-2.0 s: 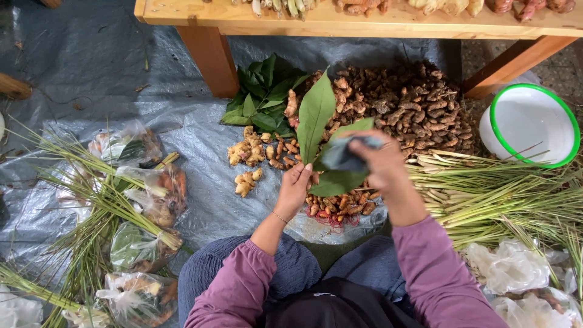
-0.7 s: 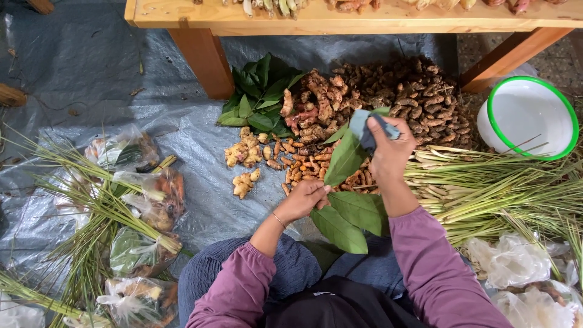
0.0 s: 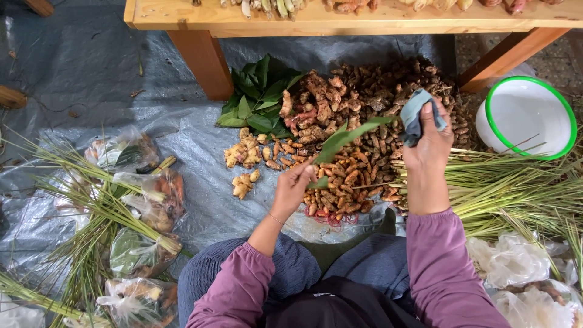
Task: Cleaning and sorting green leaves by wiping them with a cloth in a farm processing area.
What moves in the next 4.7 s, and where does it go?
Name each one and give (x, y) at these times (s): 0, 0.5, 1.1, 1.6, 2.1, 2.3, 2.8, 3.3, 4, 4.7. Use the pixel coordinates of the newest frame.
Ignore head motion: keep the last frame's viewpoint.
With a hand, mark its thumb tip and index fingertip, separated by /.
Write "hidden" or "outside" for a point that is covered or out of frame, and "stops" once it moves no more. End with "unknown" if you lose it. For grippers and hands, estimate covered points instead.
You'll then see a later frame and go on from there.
blue-grey wiping cloth: (418, 115) (319, 166) (319, 162) (342, 143) (360, 138) (320, 171) (347, 140) (397, 117) (388, 154) (318, 161)
sprig of three broad green leaves: (339, 146) (293, 118) (317, 121) (322, 118) (314, 127) (305, 127) (327, 130) (344, 144) (325, 108) (315, 104)
left hand: (311, 169)/(315, 159) (300, 165)/(300, 160) (309, 176)/(313, 175) (316, 171)/(318, 175) (311, 169)/(316, 170) (302, 168)/(291, 142) (315, 176)/(306, 145) (317, 175)/(320, 174) (284, 153)/(286, 155) (299, 158)/(297, 153)
right hand: (429, 105)/(435, 98) (321, 152)/(317, 152) (321, 149)/(326, 149) (347, 132)/(351, 134) (366, 117)/(358, 113) (317, 159)/(320, 156) (351, 126)/(356, 126) (408, 107)/(412, 111) (383, 141)/(388, 126) (313, 144)/(321, 143)

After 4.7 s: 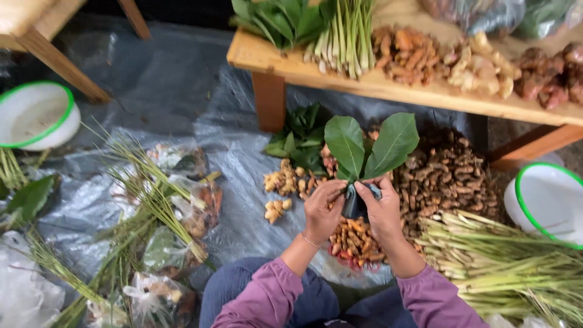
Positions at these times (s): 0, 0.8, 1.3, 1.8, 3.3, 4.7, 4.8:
blue-grey wiping cloth: (358, 198) (336, 98) (389, 179) (373, 185) (355, 191) stops
sprig of three broad green leaves: (366, 148) (299, 8) hidden hidden hidden hidden hidden
small single green leaf: hidden (368, 173) (368, 173) (366, 169) (339, 187) (344, 204) (344, 205)
left hand: (344, 191)/(344, 187) (291, 47)/(297, 32) (337, 165)/(336, 146) (343, 191)/(342, 184) (343, 197)/(343, 173) (340, 195)/(350, 184) (340, 194)/(350, 184)
right hand: (356, 182)/(363, 183) (344, 85)/(344, 81) (387, 168)/(391, 163) (374, 174)/(370, 164) (357, 186)/(362, 181) (355, 190)/(353, 178) (353, 191)/(351, 177)

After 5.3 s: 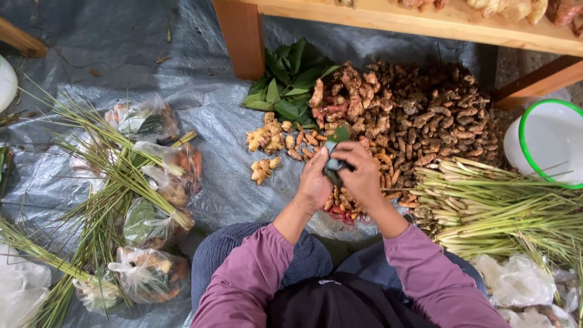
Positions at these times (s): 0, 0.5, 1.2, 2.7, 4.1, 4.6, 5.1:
blue-grey wiping cloth: (333, 160) (328, 161) (322, 166) (318, 156) (340, 144) (337, 154) (321, 164)
small single green leaf: (340, 138) (332, 140) (329, 142) (319, 136) (333, 156) (335, 162) (314, 138)
left hand: (323, 150)/(336, 145) (337, 173)/(328, 134) (305, 148)/(323, 139) (310, 148)/(320, 138) (332, 158)/(338, 141) (345, 175)/(347, 143) (308, 144)/(314, 126)
right hand: (337, 163)/(330, 155) (337, 169)/(323, 161) (329, 173)/(318, 164) (324, 168)/(316, 150) (350, 152)/(343, 139) (350, 159)/(335, 148) (339, 170)/(318, 164)

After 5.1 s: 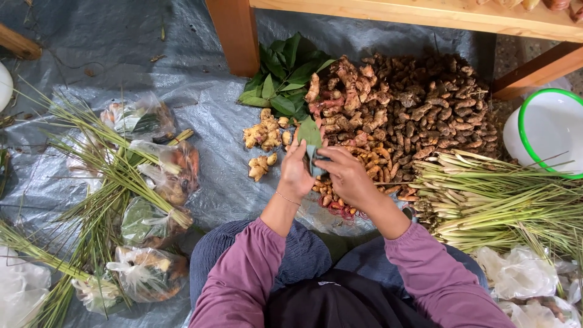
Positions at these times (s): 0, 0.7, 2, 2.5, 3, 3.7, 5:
blue-grey wiping cloth: (316, 160) (340, 140) (357, 142) (336, 144) (320, 160) (352, 129) (313, 78)
small single green leaf: (309, 134) (334, 151) (327, 146) (327, 151) (322, 136) (328, 139) hidden
left hand: (303, 140)/(309, 122) (346, 163)/(327, 128) (327, 151)/(327, 130) (323, 149)/(330, 136) (307, 142)/(324, 137) (325, 138)/(327, 130) (278, 77)/(280, 67)
right hand: (335, 166)/(313, 160) (334, 147)/(339, 134) (356, 140)/(354, 131) (342, 151)/(337, 135) (327, 163)/(318, 154) (338, 136)/(346, 120) (316, 84)/(297, 65)

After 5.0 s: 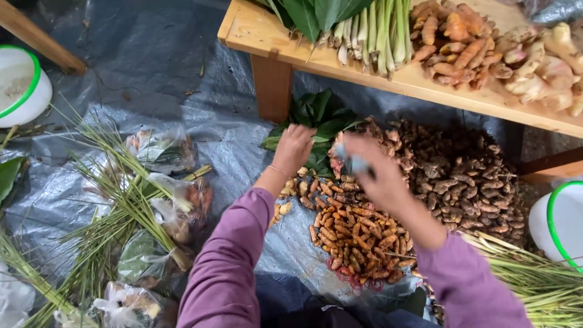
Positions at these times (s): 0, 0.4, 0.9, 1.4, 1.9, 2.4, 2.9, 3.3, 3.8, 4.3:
blue-grey wiping cloth: (353, 161) (387, 247) (391, 246) (382, 237) (377, 233) (379, 235) (426, 226) (436, 229) (379, 241) (426, 230)
sprig of six green leaves: hidden (307, 137) (314, 155) (341, 180) (373, 185) (351, 194) (347, 194) (336, 192) (352, 198) (353, 203)
left hand: (310, 140)/(315, 131) (306, 142)/(304, 144) (332, 191)/(331, 188) (340, 222)/(345, 216) (358, 232)/(358, 227) (364, 237)/(364, 227) (363, 240)/(363, 224) (350, 222)/(350, 219) (365, 240)/(363, 235) (367, 246)/(366, 233)
right hand: (354, 165)/(339, 147) (386, 248)/(380, 231) (384, 249)/(392, 230) (386, 233)/(386, 220) (377, 230)/(378, 222) (368, 228)/(380, 230) (419, 212)/(430, 220) (440, 220)/(435, 217) (369, 231)/(379, 231) (420, 218)/(428, 221)

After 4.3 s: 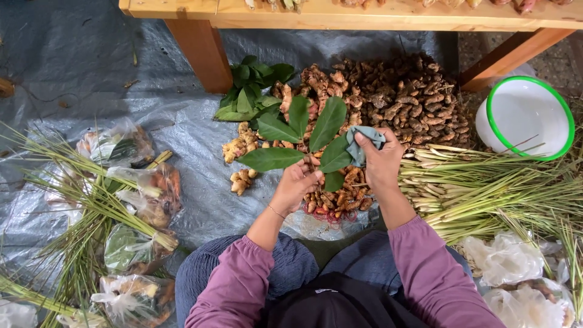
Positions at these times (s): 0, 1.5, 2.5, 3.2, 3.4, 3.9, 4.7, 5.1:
blue-grey wiping cloth: (363, 142) (329, 167) (336, 170) (352, 152) (372, 144) (329, 172) (346, 157) (376, 140)
sprig of six green leaves: (301, 138) (276, 130) (270, 130) (280, 128) (269, 133) (290, 132) (313, 136) (303, 133)
left hand: (321, 173)/(319, 163) (317, 170)/(314, 170) (310, 166)/(296, 135) (317, 172)/(309, 153) (314, 171)/(304, 159) (319, 184)/(316, 171) (315, 167)/(317, 178) (318, 166)/(322, 171)
right hand: (356, 133)/(363, 134) (323, 161)/(328, 161) (328, 168)/(329, 160) (344, 147)/(350, 143) (363, 135)/(370, 130) (322, 166)/(323, 160) (339, 148)/(344, 145) (369, 129)/(376, 129)

